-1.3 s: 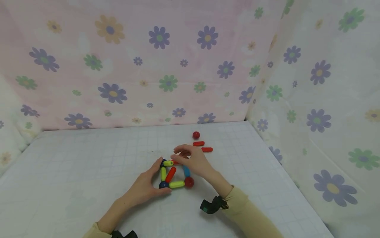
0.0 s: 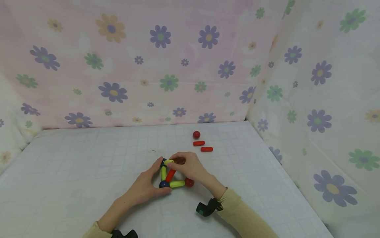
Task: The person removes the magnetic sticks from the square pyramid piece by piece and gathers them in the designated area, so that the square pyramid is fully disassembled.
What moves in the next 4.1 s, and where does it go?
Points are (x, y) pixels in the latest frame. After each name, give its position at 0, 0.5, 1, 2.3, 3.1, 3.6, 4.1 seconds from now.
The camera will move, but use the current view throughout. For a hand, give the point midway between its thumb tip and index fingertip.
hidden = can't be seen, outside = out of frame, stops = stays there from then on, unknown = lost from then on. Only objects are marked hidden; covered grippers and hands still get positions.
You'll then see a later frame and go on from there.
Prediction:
yellow-green magnetic stick: (169, 162) (169, 162) (171, 161) (172, 160) (173, 160) (176, 157) (186, 157)
right hand: (171, 164) (172, 164) (173, 162) (176, 161) (177, 160) (181, 156) (191, 155)

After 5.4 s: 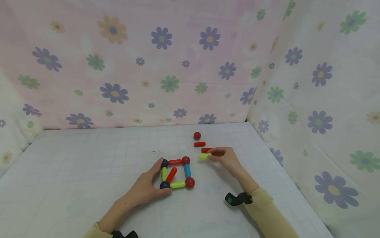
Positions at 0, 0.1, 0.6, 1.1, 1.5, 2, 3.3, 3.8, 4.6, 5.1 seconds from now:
right hand: (212, 155) (212, 156) (212, 158) (212, 157) (212, 157) (212, 157) (179, 165) (176, 172) (176, 174) (176, 177)

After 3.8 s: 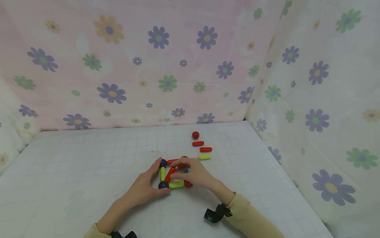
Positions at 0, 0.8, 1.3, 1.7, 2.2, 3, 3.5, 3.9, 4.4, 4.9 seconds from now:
red magnetic stick: (170, 175) (171, 175) (172, 176) (173, 176) (173, 176) (181, 167) (194, 164) (205, 157) (208, 158) (208, 163)
right hand: (174, 172) (175, 174) (174, 177) (175, 178) (175, 178) (182, 169) (198, 164) (209, 159) (212, 158) (211, 164)

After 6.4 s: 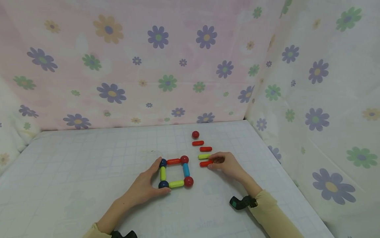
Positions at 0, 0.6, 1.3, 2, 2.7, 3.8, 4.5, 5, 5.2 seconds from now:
red magnetic ball: (184, 159) (184, 159) (184, 159) (184, 158) (184, 158) (186, 157) (182, 143) (178, 136) (176, 137)
right hand: (212, 163) (198, 148) (184, 157) (183, 159) (183, 159) (186, 157) (183, 144) (179, 136) (178, 136)

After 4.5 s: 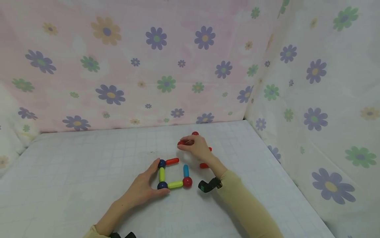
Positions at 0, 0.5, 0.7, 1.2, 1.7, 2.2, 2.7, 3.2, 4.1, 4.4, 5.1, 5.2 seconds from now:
red magnetic ball: (181, 143) (177, 137) (175, 138) (174, 140) stops
right hand: (182, 144) (178, 137) (177, 137) (176, 138) (177, 139) (177, 139) (182, 139) (188, 148) (188, 169) (187, 170) stops

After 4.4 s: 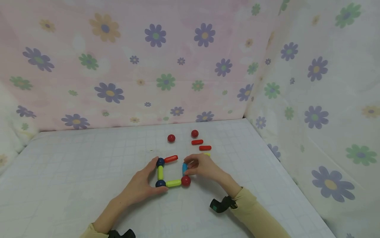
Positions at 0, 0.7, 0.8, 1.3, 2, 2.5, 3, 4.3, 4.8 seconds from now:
blue magnetic stick: (185, 169) (183, 169) (183, 169) (182, 170) (177, 174) (177, 174) (178, 171) (180, 154) (177, 141)
right hand: (187, 168) (185, 169) (185, 169) (184, 169) (184, 172) (184, 173) (186, 171) (188, 155) (185, 143)

